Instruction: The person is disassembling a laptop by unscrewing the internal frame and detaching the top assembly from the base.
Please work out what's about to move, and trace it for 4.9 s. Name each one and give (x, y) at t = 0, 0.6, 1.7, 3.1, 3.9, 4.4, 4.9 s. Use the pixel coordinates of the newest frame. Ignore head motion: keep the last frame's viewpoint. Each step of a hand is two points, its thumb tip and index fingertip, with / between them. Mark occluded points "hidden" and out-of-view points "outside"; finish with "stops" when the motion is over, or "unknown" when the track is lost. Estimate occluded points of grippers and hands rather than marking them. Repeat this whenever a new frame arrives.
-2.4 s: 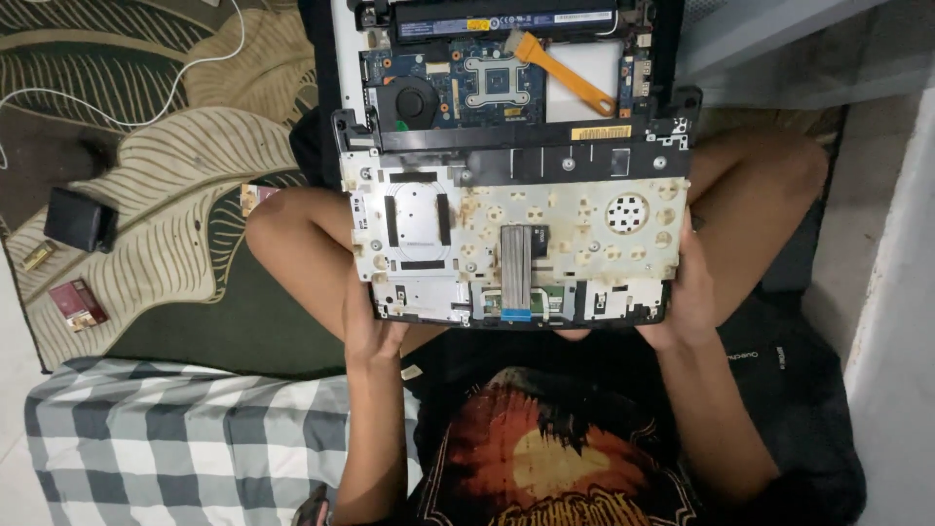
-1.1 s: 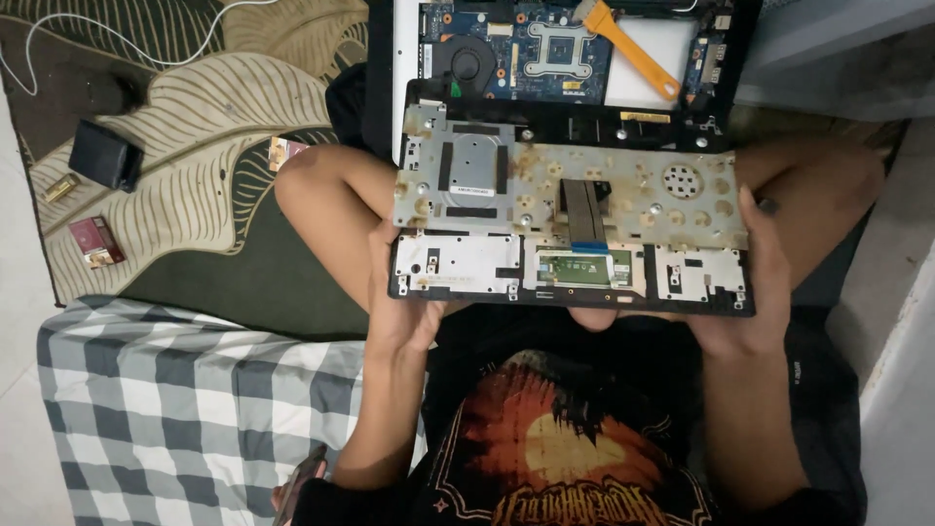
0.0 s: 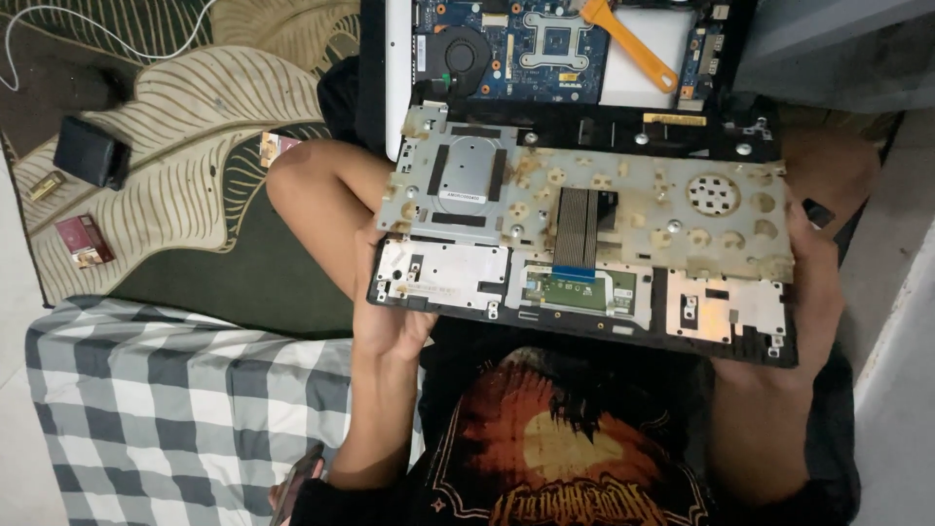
laptop top assembly with metal keyboard plate: (587, 222) (598, 231) (503, 177) (463, 180) (466, 191) (469, 193) (538, 207)
black and white screwdriver: (815, 215) (849, 236) (837, 287) (473, 397) (478, 408) (470, 397) (524, 325)
left hand: (381, 220)/(436, 200) (373, 239)/(417, 209) (378, 292)/(378, 256) (370, 361)/(380, 218) (317, 303)/(385, 241) (339, 280)/(377, 271) (323, 326)/(388, 309)
right hand: (800, 217)/(742, 163) (823, 253)/(788, 209) (790, 241)/(785, 213) (457, 323)/(433, 313) (461, 347)/(446, 334) (450, 339)/(430, 334) (477, 275)/(481, 239)

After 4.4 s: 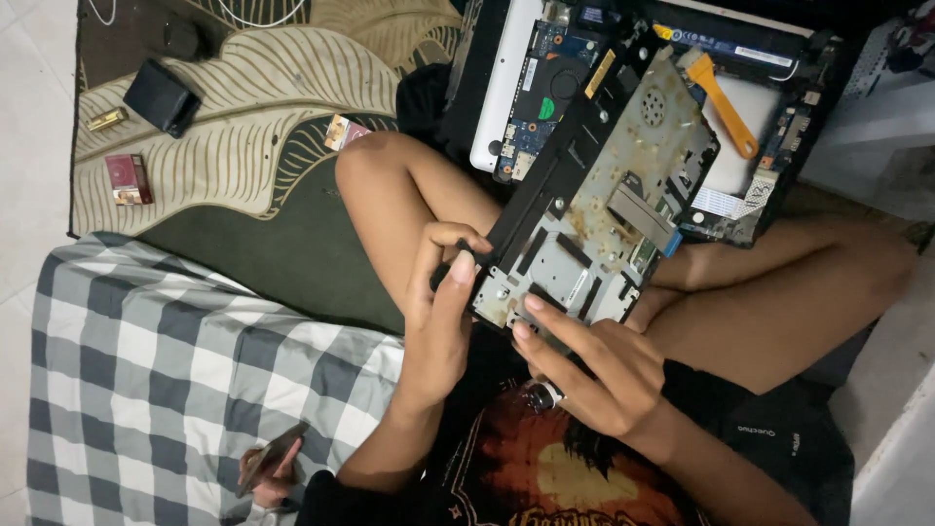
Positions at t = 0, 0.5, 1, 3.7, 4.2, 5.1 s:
laptop top assembly with metal keyboard plate: (592, 202) (663, 227) (690, 262) (722, 374) (737, 364) (657, 204)
black and white screwdriver: (544, 396) (625, 334) (632, 383) outside outside (784, 251)
left hand: (459, 255)/(483, 257) (431, 296)/(477, 296) (441, 332)/(489, 321) (494, 207)/(532, 245) (489, 197)/(513, 241) (533, 125)/(567, 124)
right hand: (527, 337)/(519, 327) (579, 279)/(601, 245) (602, 295)/(606, 299) outside outside/(924, 386) (789, 218)/(788, 202)

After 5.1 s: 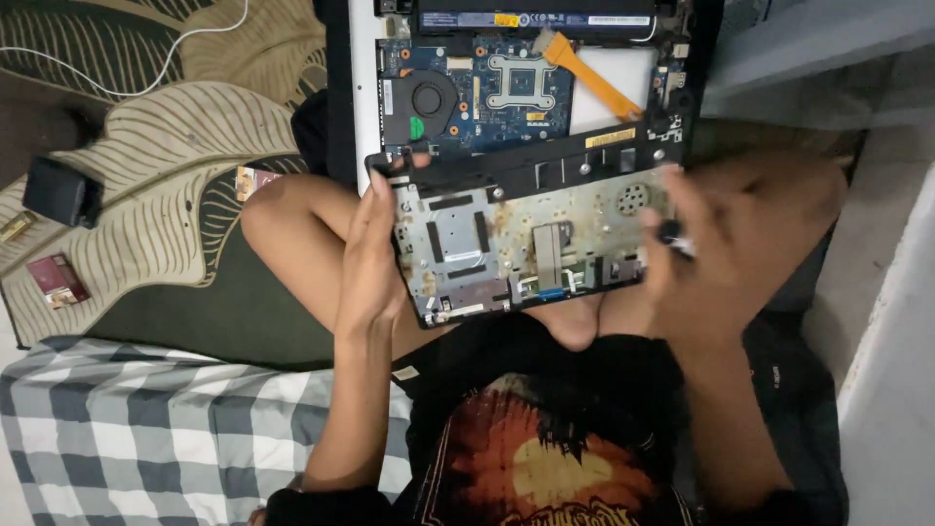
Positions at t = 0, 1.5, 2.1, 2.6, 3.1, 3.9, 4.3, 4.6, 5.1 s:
laptop top assembly with metal keyboard plate: (533, 219) (528, 216) (531, 210) (526, 196) (516, 176) (525, 177) stops
black and white screwdriver: (673, 237) (614, 182) (611, 218) (597, 205) (588, 177) (595, 190) (742, 111) (809, 79) (771, 64)
left hand: (377, 174)/(426, 155) (391, 149)/(426, 132) (386, 154)/(396, 181) (409, 128)/(382, 96) (394, 115)/(364, 80) (570, 156)/(582, 117) stops
right hand: (671, 202)/(666, 186) (643, 163)/(604, 145) (642, 206)/(601, 159) (624, 173)/(594, 143) (633, 156)/(576, 125) (643, 172)/(586, 148) (695, 133)/(737, 62) (747, 89)/outside (717, 65)/(875, 27)

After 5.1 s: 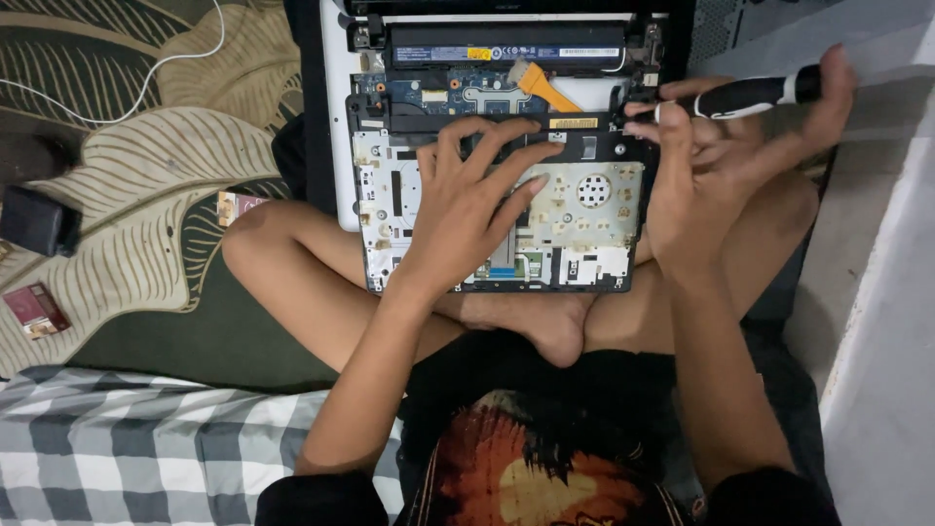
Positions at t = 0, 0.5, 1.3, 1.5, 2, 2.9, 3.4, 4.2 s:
black and white screwdriver: (726, 101) (720, 112) (680, 103) (637, 104) (632, 102) (584, 122) (579, 130) (586, 136)
right hand: (678, 98)/(818, 71) (680, 109)/(793, 85) (641, 115)/(773, 71) (604, 121)/(703, 71) (598, 119)/(699, 65) (583, 132)/(605, 102) (573, 138)/(591, 107) (567, 141)/(607, 111)

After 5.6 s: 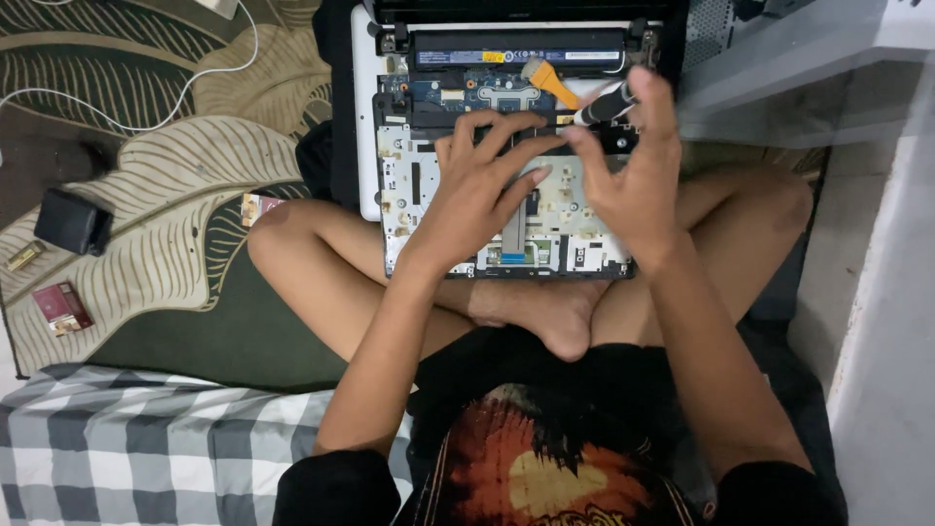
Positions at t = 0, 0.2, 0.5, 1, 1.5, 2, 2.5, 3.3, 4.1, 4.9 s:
black and white screwdriver: (603, 107) (607, 97) (604, 99) (601, 98) (604, 99) (607, 99) (610, 99) (654, 91) (757, 155) (800, 254)
small screw: hidden hidden hidden hidden hidden hidden hidden (569, 129) (637, 181) outside
left hand: (546, 173)/(561, 139) (546, 173)/(562, 138) (546, 172)/(563, 138) (547, 173)/(565, 136) (549, 173)/(565, 138) (550, 173)/(564, 139) (551, 173)/(561, 139) (552, 174)/(567, 140) (627, 188)/(627, 186) outside
right hand: (573, 124)/(630, 74) (588, 120)/(635, 67) (589, 120)/(622, 64) (588, 122)/(624, 64) (593, 126)/(628, 68) (587, 127)/(642, 65) (568, 138)/(642, 66) (627, 108)/(722, 51) (708, 171)/(874, 128) (769, 255)/(864, 249)

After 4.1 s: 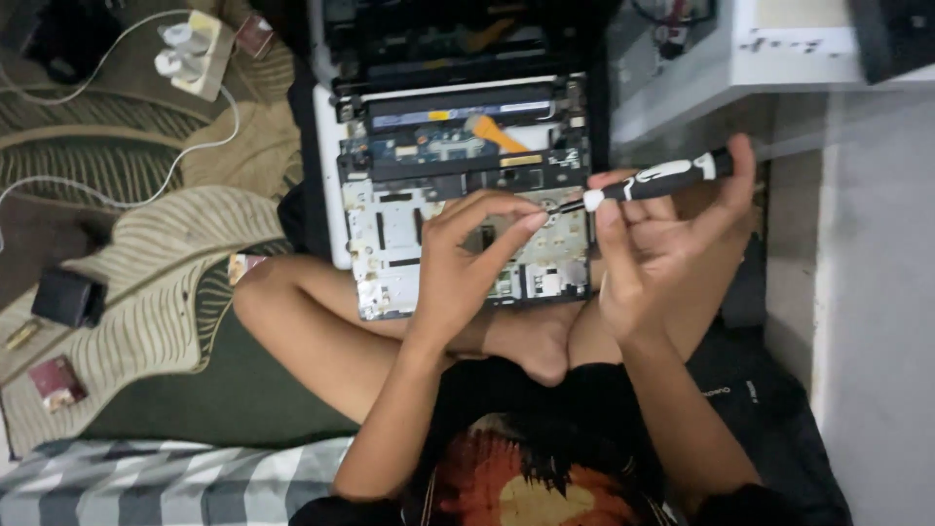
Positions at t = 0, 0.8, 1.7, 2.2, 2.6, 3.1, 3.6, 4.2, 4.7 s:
black and white screwdriver: (650, 181) (733, 261) (719, 252) (714, 252) (720, 255) (704, 235) (473, 127) (445, 116) (435, 117)
small screw: (549, 213) (856, 44) hidden hidden hidden hidden hidden hidden hidden
left hand: (541, 220)/(542, 218) (849, 44)/(842, 32) (857, 38)/(846, 36) (887, 11)/(864, 19) (729, 90)/(667, 142) (382, 215)/(371, 184) (409, 196)/(406, 164) (410, 189)/(408, 173) (410, 189)/(406, 175)
right hand: (613, 198)/(737, 151) (706, 265)/(787, 251) (689, 259)/(764, 241) (691, 259)/(763, 244) (698, 257)/(773, 249) (680, 241)/(765, 267) (462, 141)/(503, 88) (433, 139)/(458, 68) (429, 141)/(442, 71)

